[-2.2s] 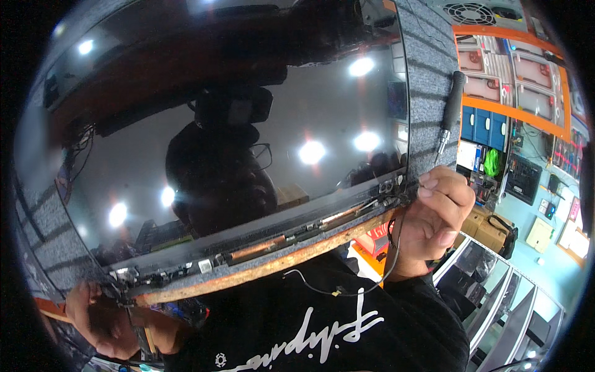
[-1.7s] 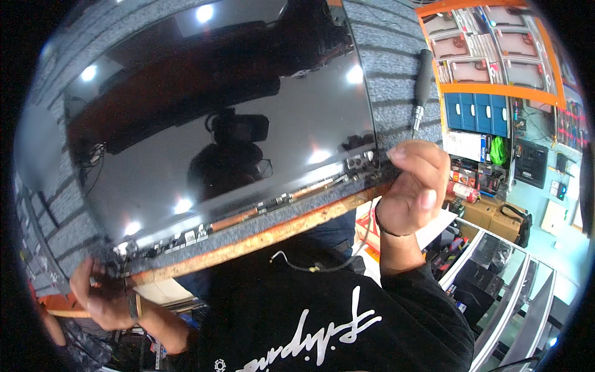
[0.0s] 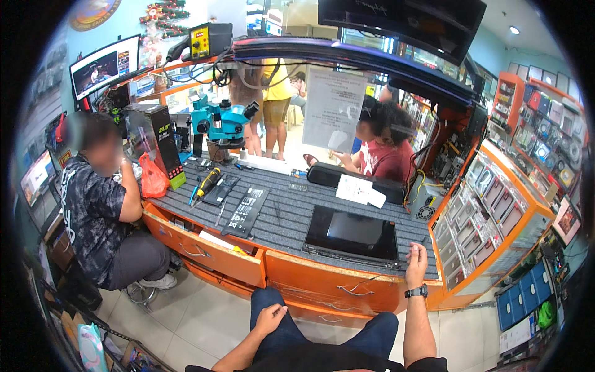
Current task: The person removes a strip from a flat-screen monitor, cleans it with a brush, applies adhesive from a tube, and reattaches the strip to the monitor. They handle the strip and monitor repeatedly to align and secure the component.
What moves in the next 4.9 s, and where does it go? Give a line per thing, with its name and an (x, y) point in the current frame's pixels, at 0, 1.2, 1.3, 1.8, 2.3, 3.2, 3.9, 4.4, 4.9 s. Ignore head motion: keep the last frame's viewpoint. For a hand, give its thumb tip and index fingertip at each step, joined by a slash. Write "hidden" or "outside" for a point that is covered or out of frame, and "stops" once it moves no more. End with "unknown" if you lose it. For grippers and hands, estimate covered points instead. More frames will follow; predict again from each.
left hand: (286, 308)/(283, 312) (280, 307)/(277, 310) (280, 308)/(278, 310) (276, 309)/(274, 311) (276, 309)/(274, 313) (262, 323)/(264, 323) (115, 366)/(115, 366) unknown
right hand: (416, 245)/(412, 242) (335, 38)/(348, 35) (336, 39)/(350, 37) (330, 36)/(345, 35) (397, 178)/(394, 172) (367, 282)/(360, 281) (278, 324)/(270, 322) (281, 338)/(273, 336) (291, 338)/(282, 336)

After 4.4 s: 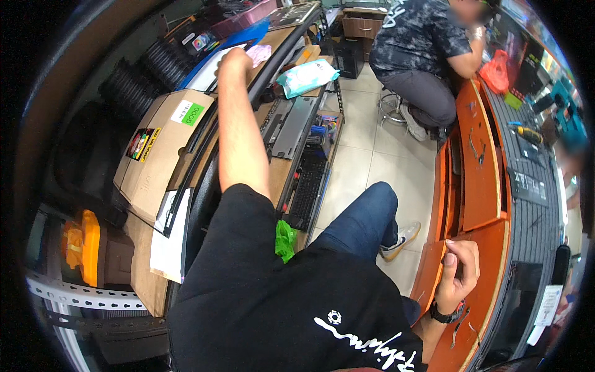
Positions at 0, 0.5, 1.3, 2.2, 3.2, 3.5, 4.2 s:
long black plastic strip: hidden hidden hidden (416, 82) (456, 262) (453, 264) (448, 257)
left hand: (242, 68)/(237, 64) (240, 62)/(235, 57) (250, 37)/(242, 29) outside (449, 278)/(458, 271) (447, 280)/(455, 273) (438, 279)/(445, 276)
right hand: (445, 253)/(446, 244) (444, 264)/(446, 254) (407, 245)/(408, 231) (432, 217)/(464, 182) (440, 300)/(451, 295) (437, 303)/(446, 300) (433, 294)/(440, 292)

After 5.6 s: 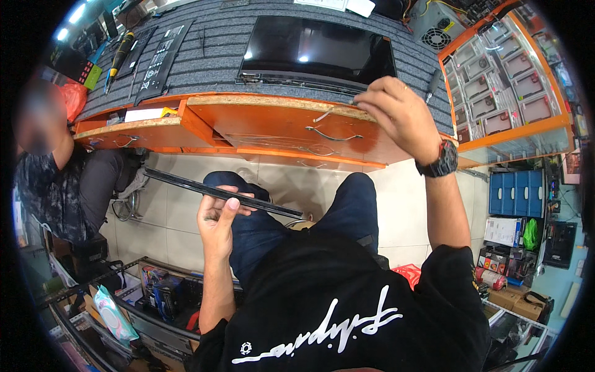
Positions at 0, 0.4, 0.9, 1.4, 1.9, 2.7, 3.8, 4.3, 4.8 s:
long black plastic strip: (223, 194) (222, 195) (218, 165) (222, 113) (227, 105) (215, 93) (219, 51) stops
left hand: (234, 198)/(232, 187) (230, 199)/(229, 188) (218, 166)/(224, 160) (223, 109)/(232, 104) (230, 102)/(240, 98) (213, 85)/(222, 82) (231, 87)/(236, 49) (239, 90)/(243, 67) (230, 82)/(233, 69)
right hand: (366, 109)/(363, 98) (409, 55)/(412, 39) (406, 84)/(408, 87) (403, 85)/(405, 92) (402, 89)/(404, 96) (388, 71)/(393, 74) (296, 111)/(290, 96) (302, 112)/(290, 83) (305, 103)/(295, 80)

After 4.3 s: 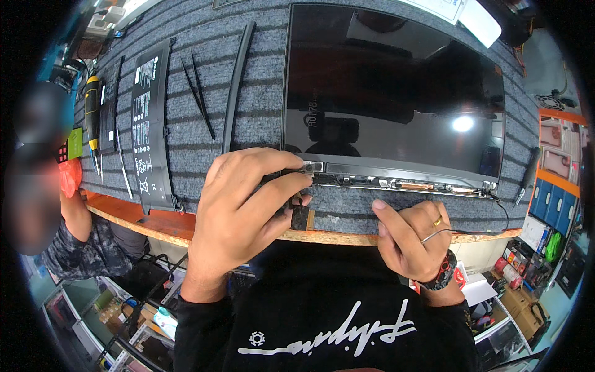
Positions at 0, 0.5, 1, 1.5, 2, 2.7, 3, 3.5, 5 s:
left hand: (298, 205)/(301, 179) (279, 195)/(284, 189) (287, 186)/(280, 180) (291, 181)/(281, 174) (290, 191)/(280, 171) (328, 229)/(346, 193) (327, 228)/(349, 191) (336, 226)/(358, 190) (276, 194)/(278, 178)
right hand: (386, 226)/(378, 200) (391, 214)/(385, 193) (375, 199)/(360, 188) (373, 198)/(359, 181) (378, 194)/(358, 178) (402, 215)/(383, 185) (404, 212)/(399, 187) (391, 201)/(387, 180) (352, 211)/(338, 176)

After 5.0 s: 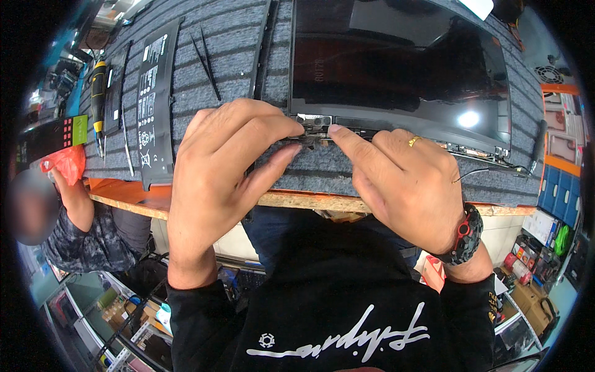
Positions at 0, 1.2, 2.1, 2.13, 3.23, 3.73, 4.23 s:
flat-screen monitor panel: (404, 73) (392, 91) (335, 350) stops
long black plastic strip: (258, 88) (258, 88) (230, 115) (218, 115) (243, 303) (219, 279) (224, 284)
wide orange drawer: hidden hidden (408, 216) (408, 216) (400, 234) (369, 268) (369, 268)
yellow and black scissors: hidden hidden hidden hidden (366, 214) (366, 227) (390, 181)
left hand: (284, 153)/(286, 131) (297, 142)/(297, 121) (233, 107)/(224, 92) (218, 115)/(212, 99) (237, 300)/(261, 305) (206, 276)/(229, 291) (215, 285)/(237, 292)
right hand: (365, 176)/(348, 134) (328, 155)/(340, 130) (366, 270)/(370, 258) (379, 261)/(384, 249) (395, 269)/(401, 254) (421, 249)/(426, 239) (422, 208)/(423, 193)

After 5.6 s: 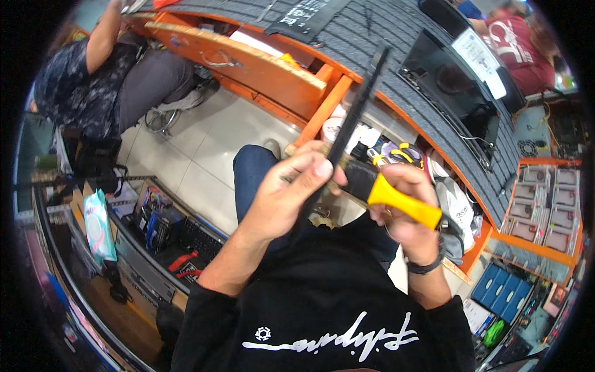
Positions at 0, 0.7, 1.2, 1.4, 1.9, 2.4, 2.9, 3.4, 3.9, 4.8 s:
long black plastic strip: (339, 144) (219, 181) (206, 193) (209, 196) (221, 208) (215, 200) (194, 195) (182, 201) (178, 211) (213, 209)
yellow-handled brush: (381, 191) (270, 207) (247, 230) (244, 223) (271, 178) (256, 227) (261, 227) (257, 244) (276, 245) (253, 248)
left hand: (324, 166)/(340, 183) (212, 194)/(222, 167) (208, 211)/(206, 185) (211, 212)/(204, 184) (215, 212)/(223, 187) (210, 202)/(216, 183) (178, 188)/(191, 174) (169, 197)/(179, 180) (153, 199)/(166, 189) (196, 193)/(215, 189)
right hand: (393, 209)/(390, 165) (249, 212)/(236, 191) (221, 218)/(209, 198) (215, 208)/(207, 184) (238, 179)/(233, 157) (237, 228)/(230, 214) (243, 241)/(233, 228) (238, 241)/(228, 231) (259, 252)/(250, 241) (239, 256)/(220, 245)

